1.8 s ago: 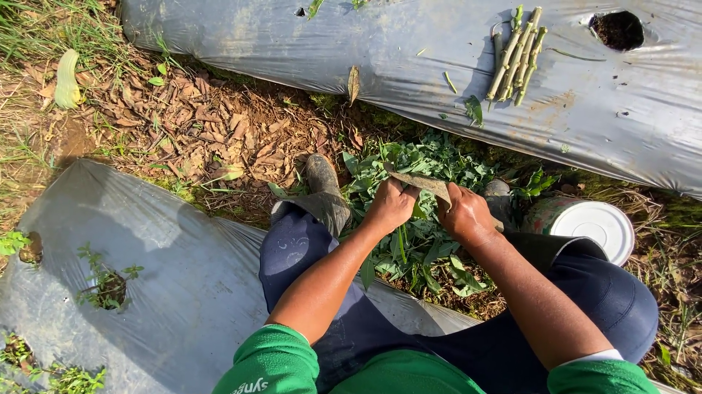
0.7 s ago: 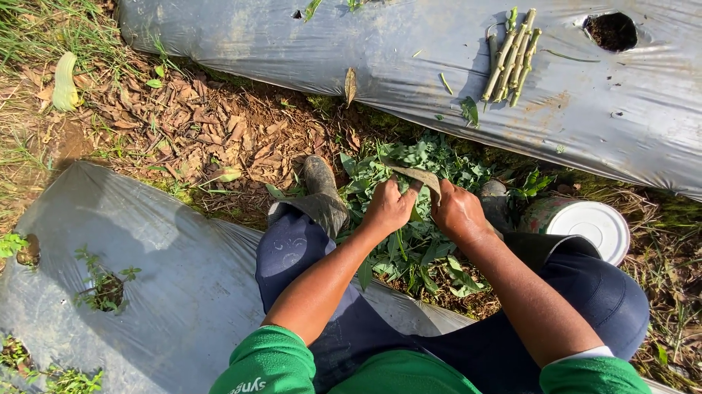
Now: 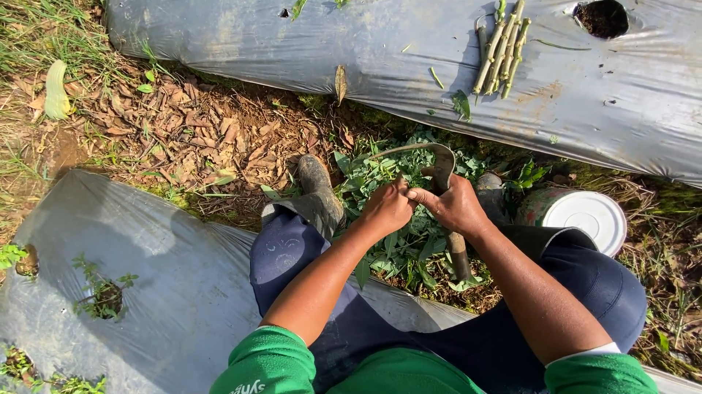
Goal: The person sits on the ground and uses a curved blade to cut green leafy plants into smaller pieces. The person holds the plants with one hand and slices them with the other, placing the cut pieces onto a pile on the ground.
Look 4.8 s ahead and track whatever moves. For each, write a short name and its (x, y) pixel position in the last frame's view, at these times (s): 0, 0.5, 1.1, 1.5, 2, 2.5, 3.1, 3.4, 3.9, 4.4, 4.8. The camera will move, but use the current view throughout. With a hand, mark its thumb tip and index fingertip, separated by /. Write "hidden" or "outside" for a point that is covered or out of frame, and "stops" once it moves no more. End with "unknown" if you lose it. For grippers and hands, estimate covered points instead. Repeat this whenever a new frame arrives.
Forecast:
curved sickle with wooden handle: (444, 171) (448, 173) (447, 188) (440, 190) (431, 186) (439, 186) (462, 171) (453, 169) (452, 170) (457, 183) (435, 187)
left hand: (411, 196)/(402, 193) (421, 206)/(412, 203) (408, 176)/(405, 200) (406, 178)/(407, 198) (411, 179)/(409, 200) (395, 177)/(395, 189) (410, 180)/(398, 196) (408, 198)/(407, 200) (422, 197)/(420, 198) (409, 175)/(403, 190) (400, 174)/(402, 187)
right hand: (411, 196)/(422, 176) (425, 195)/(427, 183) (431, 188)/(443, 200) (432, 192)/(446, 197) (430, 196)/(442, 195) (428, 191)/(444, 195) (439, 171)/(444, 185) (416, 192)/(430, 180) (431, 193)/(429, 178) (437, 180)/(437, 184) (425, 190)/(442, 199)

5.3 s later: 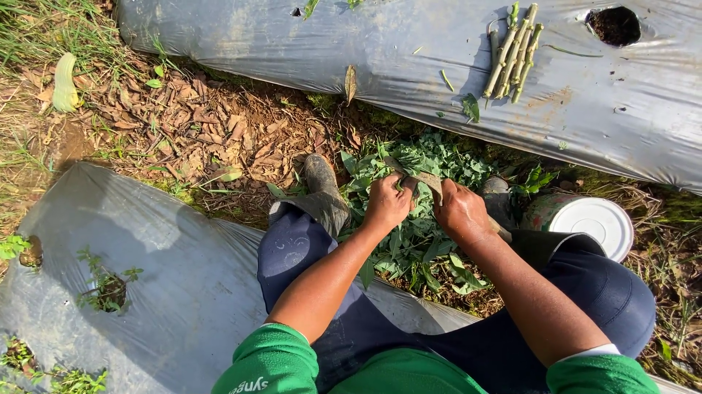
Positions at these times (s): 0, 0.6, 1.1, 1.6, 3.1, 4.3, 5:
curved sickle with wooden handle: (435, 186) (452, 176) (456, 170) (460, 172) (431, 185) (459, 170) (463, 172)
small bunch of green leaves: (403, 184) (399, 182) (416, 194) (419, 197) (394, 183) (418, 194) (399, 183)
left hand: (412, 184)/(409, 198) (410, 173)/(412, 182) (414, 193)/(419, 186) (427, 192)/(434, 195) (403, 169)/(409, 183) (412, 192)/(420, 186) (413, 181)/(414, 185)
right hand: (435, 196)/(448, 197) (442, 184)/(449, 195) (422, 192)/(436, 192) (429, 193)/(430, 181) (425, 192)/(440, 199) (423, 187)/(434, 183) (445, 175)/(440, 169)

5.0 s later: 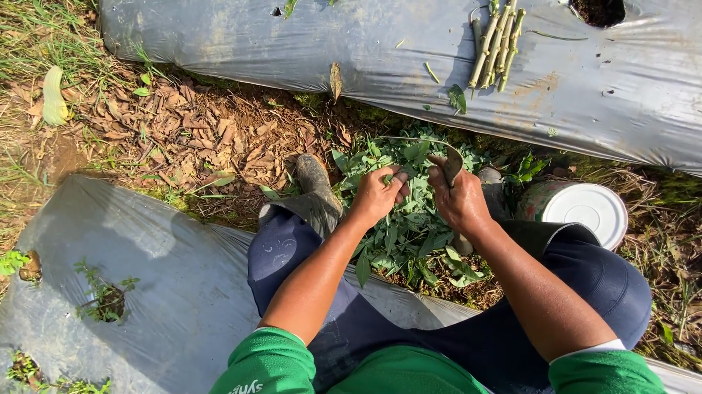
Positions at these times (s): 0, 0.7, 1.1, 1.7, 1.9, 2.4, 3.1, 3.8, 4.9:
curved sickle with wooden handle: (452, 165) (429, 181) (423, 180) (435, 171) (451, 162) (456, 162) (430, 176) (455, 162) (464, 157)
small bunch of green leaves: (391, 180) (376, 175) (380, 177) (378, 180) (381, 178) (412, 182) (408, 190) (415, 187) hidden
left hand: (404, 177)/(406, 180) (386, 162)/(393, 174) (390, 167)/(400, 178) (391, 165)/(401, 180) (395, 165)/(403, 178) (420, 188)/(417, 175) (396, 165)/(421, 164) (412, 183)/(411, 197) (369, 227)/(354, 216)
right hand: (434, 169)/(429, 163) (418, 184)/(434, 194) (416, 186)/(430, 193) (431, 190)/(432, 192) (434, 166)/(439, 187) (424, 176)/(431, 180) (400, 204)/(410, 193) (428, 182)/(428, 180) (434, 163)/(443, 162)

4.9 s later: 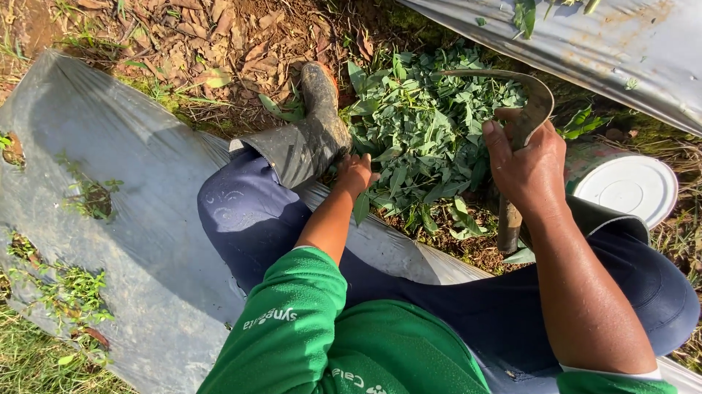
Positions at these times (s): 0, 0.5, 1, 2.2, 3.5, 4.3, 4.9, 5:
curved sickle with wooden handle: (529, 120) (515, 123) (509, 129) (503, 151) (555, 145) (565, 144) (573, 126) (562, 120)
large bunch of broad green leaves: hidden hidden hidden hidden (438, 155) (438, 155) (456, 148) (454, 144)
left hand: (379, 176)/(364, 160) (366, 174)/(367, 167) (389, 184)/(393, 171) (407, 140)/(396, 136) (456, 154)/(466, 112) (448, 169)/(472, 160) (433, 130)/(453, 131) (423, 127)/(451, 123)
right hand: (486, 123)/(497, 122) (475, 133)/(485, 127) (472, 138)/(479, 130) (469, 152)/(469, 154) (515, 136)/(512, 133) (526, 132)/(523, 131) (536, 123)/(531, 128) (524, 123)/(522, 121)

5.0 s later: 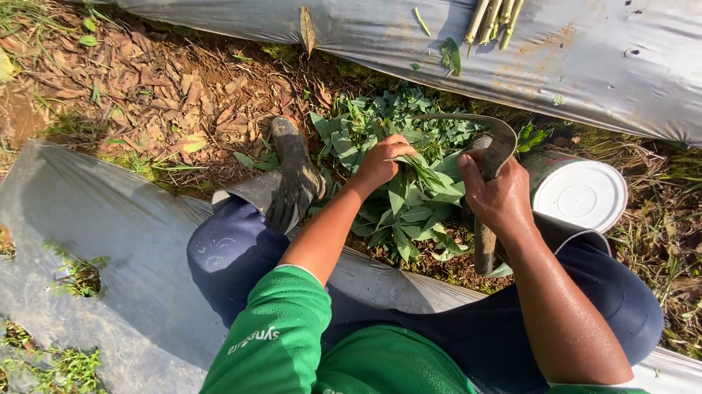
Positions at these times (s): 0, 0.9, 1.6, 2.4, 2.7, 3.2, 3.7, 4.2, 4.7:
curved sickle with wooden handle: (498, 151) (441, 166) (433, 166) (434, 177) (430, 175) (433, 171) (432, 171) (434, 170) (442, 165)
large bunch of broad green leaves: (422, 175) (389, 201) (389, 195) (396, 192) (398, 194) (399, 197) (403, 188) (406, 189) (407, 176)
left hand: (391, 163)/(415, 157) (408, 194)/(394, 155) (389, 172)/(395, 158) (390, 193)/(398, 168) (418, 220)/(411, 149) (418, 208)/(423, 155) (404, 187)/(403, 149) (411, 206)/(418, 156) (408, 198)/(399, 146)
right hand: (465, 157)/(465, 155) (399, 207)/(404, 167) (408, 205)/(407, 173) (406, 209)/(403, 167) (414, 207)/(404, 183) (412, 200)/(416, 203) (399, 198)/(407, 168) (409, 202)/(411, 175) (418, 198)/(423, 174)

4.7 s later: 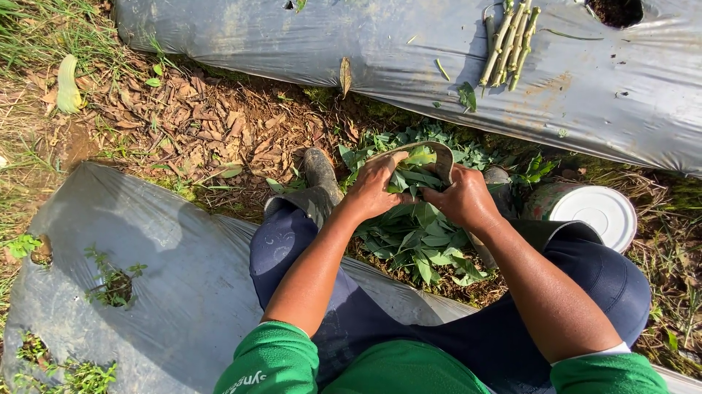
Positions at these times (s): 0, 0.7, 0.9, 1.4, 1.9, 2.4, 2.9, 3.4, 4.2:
curved sickle with wooden handle: (444, 166) (433, 173) (434, 171) (434, 167) (430, 178) (433, 174) (432, 170) (434, 169) (452, 163)
large bunch of broad green leaves: (414, 178) (411, 190) (409, 186) (410, 188) (406, 195) (406, 186) stops
left hand: (414, 200)/(407, 154) (417, 199)/(417, 164) (402, 191)/(400, 163) (416, 205)/(418, 169) (419, 223)/(425, 168) (420, 202)/(417, 177) (419, 209)/(423, 173) (426, 218)/(429, 181) (424, 188)/(416, 188)
right hand: (423, 195)/(428, 175) (414, 203)/(414, 176) (402, 200)/(414, 165) (407, 195)/(411, 175) (409, 207)/(405, 196) (411, 198)/(404, 176) (405, 199)/(411, 182) (417, 201)/(416, 183) (428, 166)/(427, 154)

